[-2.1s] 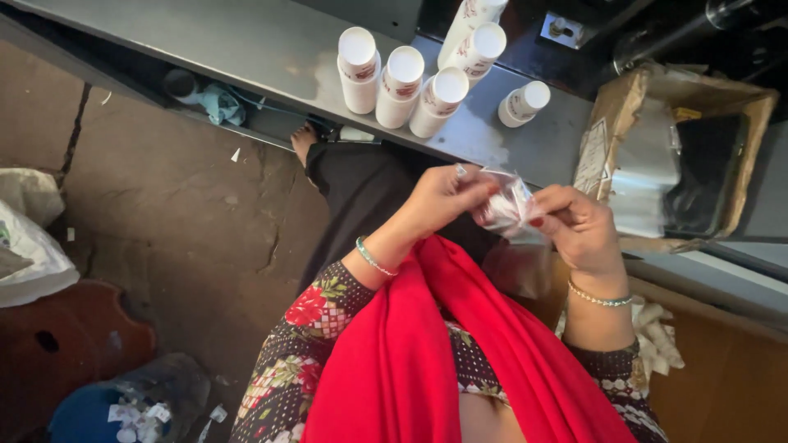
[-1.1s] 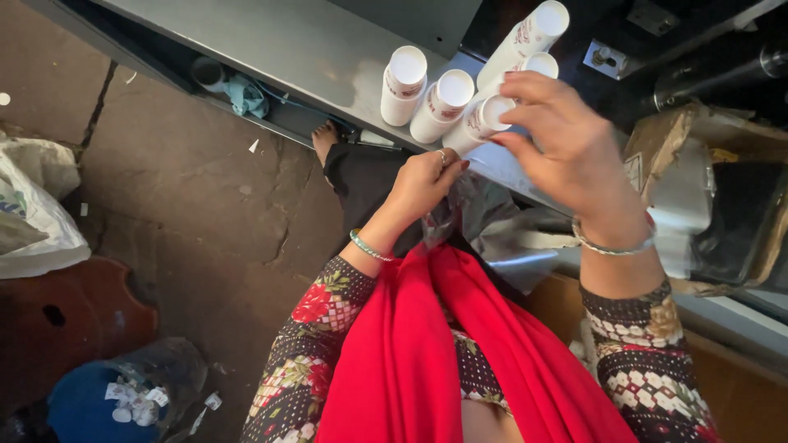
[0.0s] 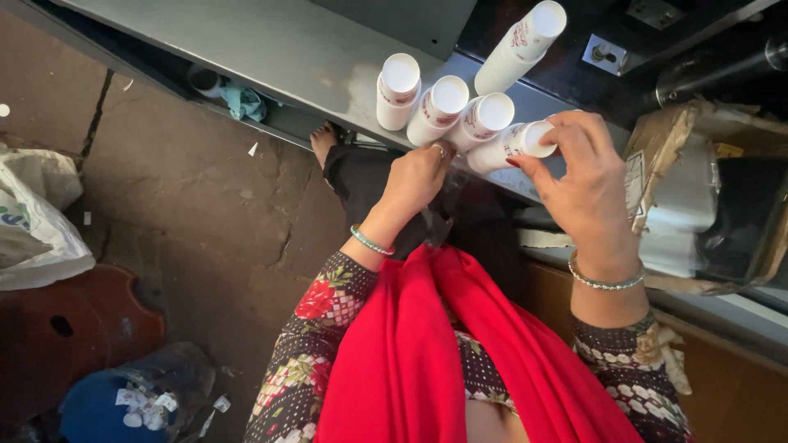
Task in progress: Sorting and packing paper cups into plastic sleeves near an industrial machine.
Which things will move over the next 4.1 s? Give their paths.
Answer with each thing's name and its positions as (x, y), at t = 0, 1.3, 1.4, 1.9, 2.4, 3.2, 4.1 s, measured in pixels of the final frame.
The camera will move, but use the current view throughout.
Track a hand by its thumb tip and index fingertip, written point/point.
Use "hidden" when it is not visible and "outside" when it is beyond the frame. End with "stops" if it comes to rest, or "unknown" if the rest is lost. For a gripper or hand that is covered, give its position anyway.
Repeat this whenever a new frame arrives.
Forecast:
stack of white paper cups: (511, 146) (505, 140) (505, 140) (514, 154) (493, 274) (510, 237) (477, 246)
clear plastic sleeve: (441, 212) (499, 249) (500, 251) (605, 94) (493, 270) (510, 236) (477, 246)
left hand: (450, 156)/(447, 155) (502, 249)/(487, 246) (498, 242)/(490, 242) (476, 160)/(481, 165) (497, 181)/(501, 174) (515, 254)/(513, 203) (473, 230)/(492, 229)
right hand: (513, 161)/(547, 142) (485, 210)/(489, 209) (490, 203)/(494, 204) (537, 124)/(532, 128) (508, 207)/(509, 202) (525, 226)/(542, 218) (532, 225)/(536, 199)

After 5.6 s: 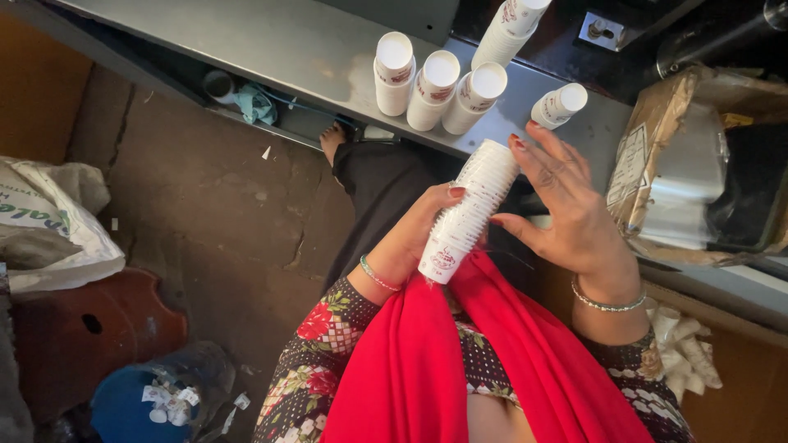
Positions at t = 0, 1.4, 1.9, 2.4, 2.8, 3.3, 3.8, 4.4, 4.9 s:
stack of white paper cups: (508, 31) (508, 31) (508, 31) (508, 31) (508, 31) (508, 31) (505, 36) (514, 128) (504, 131)
clear plastic sleeve: hidden hidden hidden hidden hidden hidden (421, 239) (430, 230) (438, 235)
left hand: (458, 188)/(485, 205) (453, 184)/(482, 191) (453, 182)/(482, 190) (474, 201)/(489, 202) (488, 219)/(490, 213) (458, 202)/(462, 201) (431, 200)/(435, 201) (437, 196)/(441, 197) (451, 202)/(448, 204)
right hand: (493, 218)/(515, 144) (483, 229)/(497, 154) (477, 236)/(490, 157) (492, 243)/(502, 186) (605, 205)/(609, 197) (599, 189)/(591, 178) (521, 46)/outside (500, 151)/(519, 107) (495, 159)/(518, 125)

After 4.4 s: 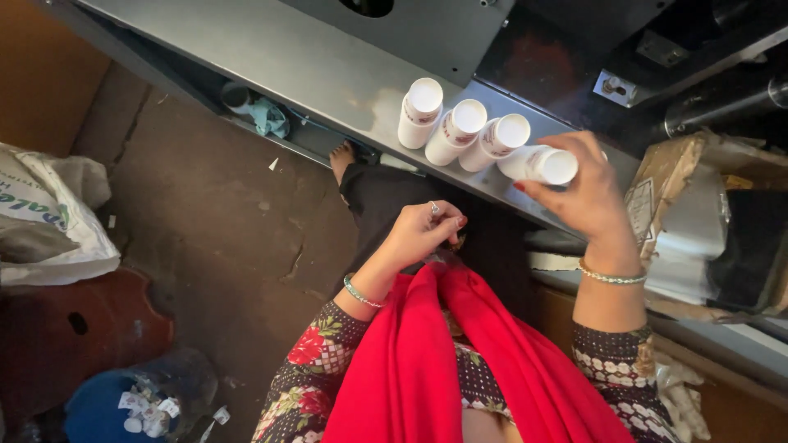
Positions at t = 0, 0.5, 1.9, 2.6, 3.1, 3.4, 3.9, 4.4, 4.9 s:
stack of white paper cups: (539, 165) (529, 167) (539, 165) (539, 165) (500, 247) (525, 293) (584, 282) hidden hidden
clear plastic sleeve: (446, 252) (453, 258) (510, 293) (578, 195) (493, 263) (511, 286) (563, 277) hidden hidden
left hand: (456, 221)/(459, 222) (469, 227)/(466, 229) (488, 233)/(486, 244) (520, 168)/(530, 169) (488, 194)/(491, 189) (522, 218)/(530, 209) (535, 250)/(536, 242) (522, 218)/(521, 222) (524, 215)/(527, 220)
right hand: (521, 184)/(544, 146) (515, 191)/(540, 162) (526, 236)/(515, 241) (594, 140)/(598, 140) (525, 193)/(525, 189) (547, 235)/(547, 227) (583, 300)/(606, 289) (699, 205)/(700, 199) (740, 206)/(741, 202)

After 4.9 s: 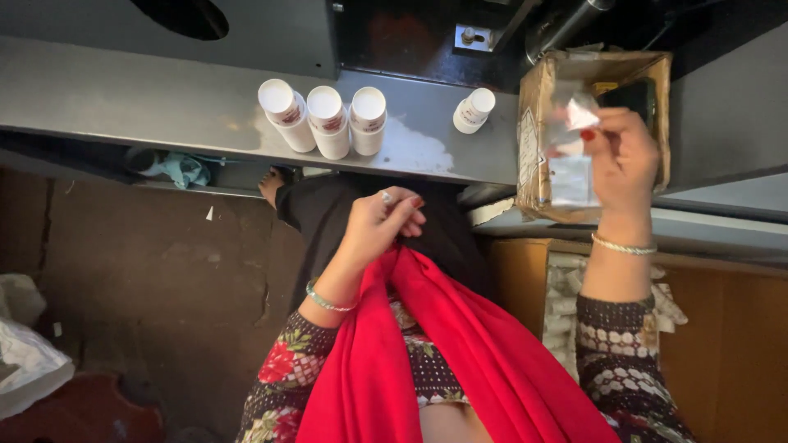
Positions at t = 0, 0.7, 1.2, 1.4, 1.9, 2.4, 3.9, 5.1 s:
stack of white paper cups: (367, 121) (367, 121) (367, 121) (367, 121) (390, 148) (409, 248) hidden hidden
stack of white paper cups: (287, 116) (287, 116) (287, 116) (287, 116) (287, 116) (287, 116) (259, 135) (420, 223)
clear plastic sleeve: (574, 141) (465, 244) (430, 251) (429, 256) (423, 148) (408, 248) hidden hidden
left hand: (412, 199)/(419, 202) (427, 215)/(432, 196) (414, 225)/(405, 237) (414, 233)/(402, 231) (361, 162)/(366, 162) (383, 173)/(385, 165) (281, 164)/(252, 147) (420, 256)/(391, 221)
right hand: (586, 131)/(586, 127) (452, 213)/(453, 209) (422, 210)/(425, 210) (405, 189)/(412, 191) (386, 126)/(389, 124) (399, 185)/(396, 181) (395, 195)/(390, 189) (419, 242)/(428, 198)

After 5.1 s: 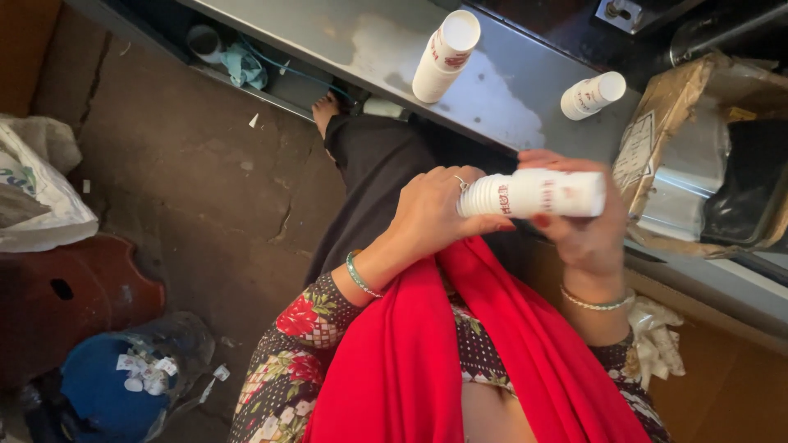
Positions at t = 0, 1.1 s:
left hand: (508, 229)/(483, 184) (503, 226)/(501, 172)
right hand: (528, 215)/(549, 170) (539, 224)/(564, 177)

